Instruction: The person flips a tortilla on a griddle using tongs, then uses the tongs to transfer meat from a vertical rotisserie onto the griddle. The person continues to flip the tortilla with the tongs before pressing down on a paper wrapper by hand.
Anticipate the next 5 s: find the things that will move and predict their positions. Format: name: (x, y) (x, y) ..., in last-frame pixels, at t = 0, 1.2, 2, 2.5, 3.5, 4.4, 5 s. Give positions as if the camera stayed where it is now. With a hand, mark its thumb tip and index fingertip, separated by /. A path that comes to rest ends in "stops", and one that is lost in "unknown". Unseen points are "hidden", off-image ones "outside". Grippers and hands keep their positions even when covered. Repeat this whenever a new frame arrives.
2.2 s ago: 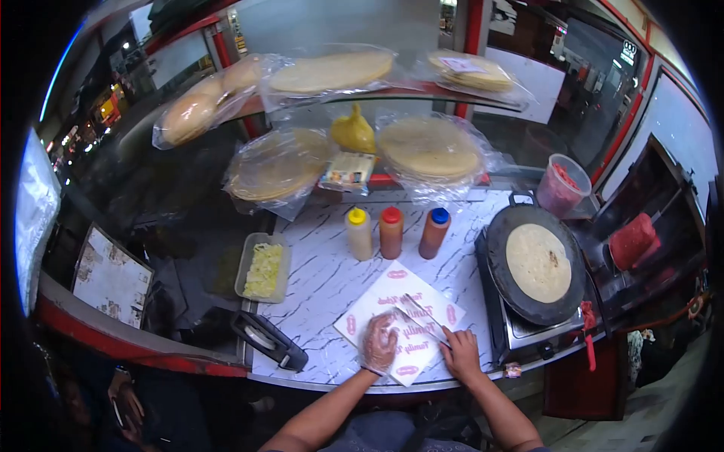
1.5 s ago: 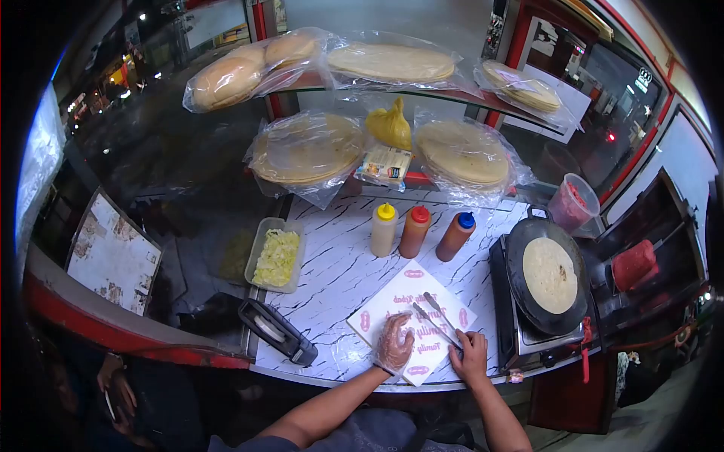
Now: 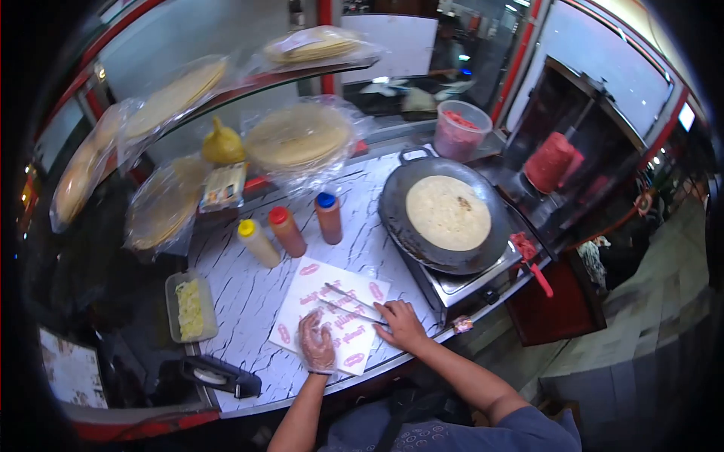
metal tongs: (354, 305) (492, 234) (471, 215) (501, 231) (489, 231) (519, 244) (516, 242)
left hand: (325, 327)/(318, 312) (313, 318)/(303, 306) stops
right hand: (377, 323)/(376, 302) (517, 249)/(516, 234) (499, 230)/(497, 215) (527, 243)/(524, 229) (517, 250)/(515, 235) (535, 255)/(537, 245) (705, 235)/(707, 199)

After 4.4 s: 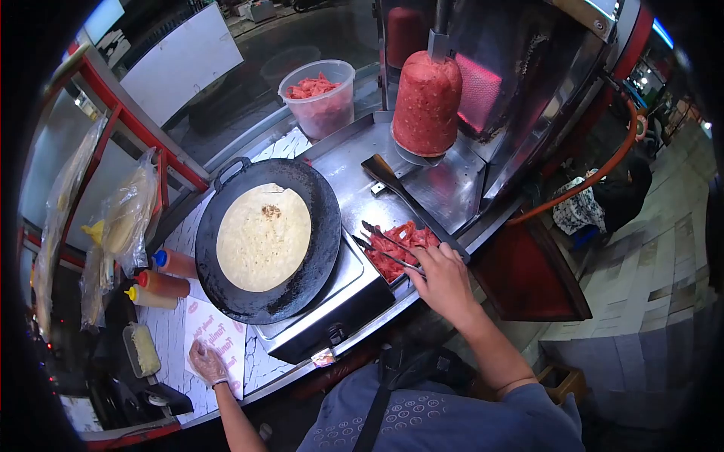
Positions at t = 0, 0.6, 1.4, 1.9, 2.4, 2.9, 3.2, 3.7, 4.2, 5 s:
metal tongs: (390, 249) (388, 245) (388, 245) (388, 245) (388, 245) (388, 245) (388, 245) (388, 245) (388, 245) (281, 280)
left hand: (208, 348)/(195, 338) (208, 348)/(197, 338) (207, 346)/(195, 337) (209, 348)/(199, 339) (211, 349)/(200, 341) (209, 348)/(198, 341) (209, 349)/(198, 341) (211, 348)/(200, 339) (221, 350)/(212, 339) (220, 352)/(212, 339)

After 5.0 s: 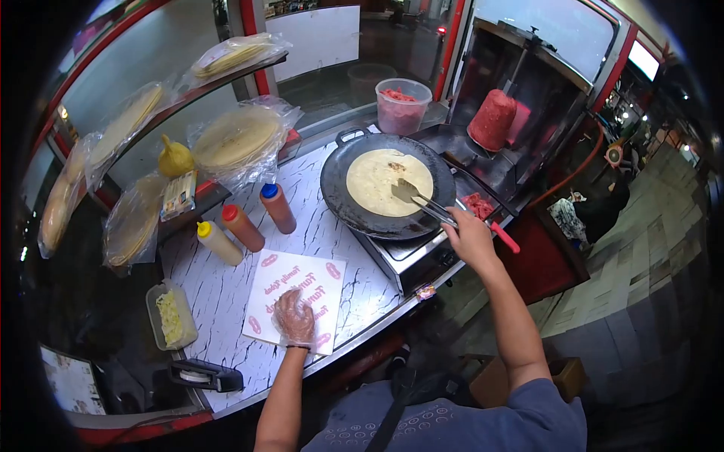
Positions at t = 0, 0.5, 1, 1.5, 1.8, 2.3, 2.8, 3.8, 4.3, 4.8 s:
metal tongs: (427, 203) (442, 179) (419, 195) (425, 191) (424, 175) (416, 187) (407, 196) (434, 206) (447, 207) (445, 199)
right hand: (445, 221)/(449, 206) (459, 197)/(461, 185) (444, 204)/(441, 191) (450, 195)/(444, 184) (445, 180)/(442, 172) (440, 192)/(438, 182) (432, 206)/(433, 194) (451, 216)/(455, 208) (461, 217)/(466, 209) (459, 212)/(462, 204)

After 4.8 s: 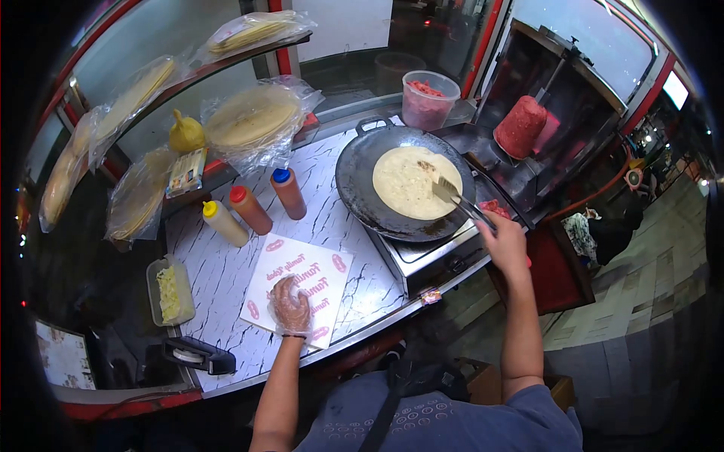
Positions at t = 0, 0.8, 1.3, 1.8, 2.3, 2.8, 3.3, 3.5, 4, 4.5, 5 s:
metal tongs: (464, 205) (454, 148) (470, 141) (454, 191) (419, 216) (427, 203) (429, 190) (435, 194) (464, 198) (461, 192) (479, 186)
tortilla with a browned spot: (417, 182) (411, 185) (411, 185) (413, 177) (404, 180) stops
right hand: (477, 220)/(481, 212) (467, 160)/(469, 147) (479, 158)/(483, 146) (472, 212)/(475, 196) (443, 235)/(448, 221) (443, 219)/(447, 207) (447, 203)/(451, 191) (449, 207)/(452, 195) (478, 211)/(478, 200) (478, 205)/(479, 190) (495, 203)/(497, 191)

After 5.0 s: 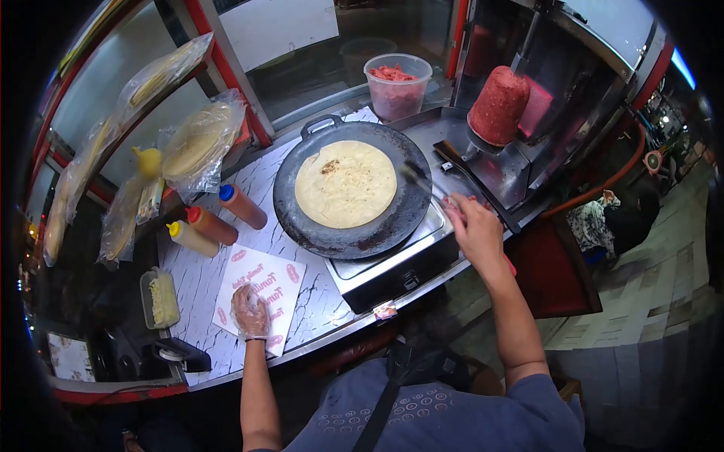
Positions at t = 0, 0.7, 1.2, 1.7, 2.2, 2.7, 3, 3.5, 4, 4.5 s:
metal tongs: (430, 188) (445, 251) (404, 228) (388, 205) (387, 186) (394, 187) (365, 216) (354, 237) (361, 243) (362, 200)
tortilla with a browned spot: (345, 183) (345, 183) (345, 183) (348, 176) (351, 176) (347, 188) (339, 201) (331, 202) (332, 200) (360, 183)
right hand: (451, 208)/(456, 192) (442, 267)/(452, 248) (411, 255)/(423, 236) (399, 226)/(410, 210) (403, 203)/(410, 188) (409, 203)/(413, 187) (395, 232)/(395, 213) (379, 254)/(384, 237) (387, 265)/(393, 247) (376, 220)/(384, 204)

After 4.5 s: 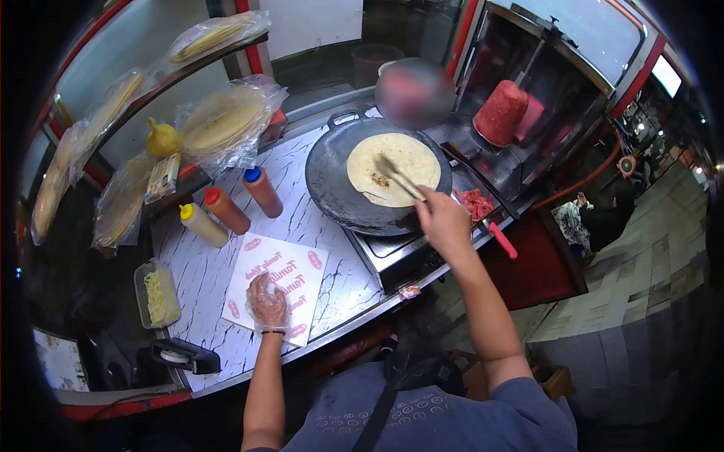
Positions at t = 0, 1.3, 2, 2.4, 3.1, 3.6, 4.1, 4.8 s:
metal tongs: (404, 182) (395, 203) (439, 201) (436, 194) (439, 181) (468, 204) (373, 174) (423, 199)
tortilla with a browned spot: (394, 169) (371, 188) (375, 186) (379, 185) (386, 175) (386, 175) (369, 168) (377, 185)
right hand: (418, 199)/(422, 186) (421, 217)/(422, 203) (455, 214)/(458, 203) (455, 204)/(457, 195) (462, 199)/(460, 179) (502, 211)/(492, 197) (406, 184)/(395, 171) (451, 215)/(448, 196)

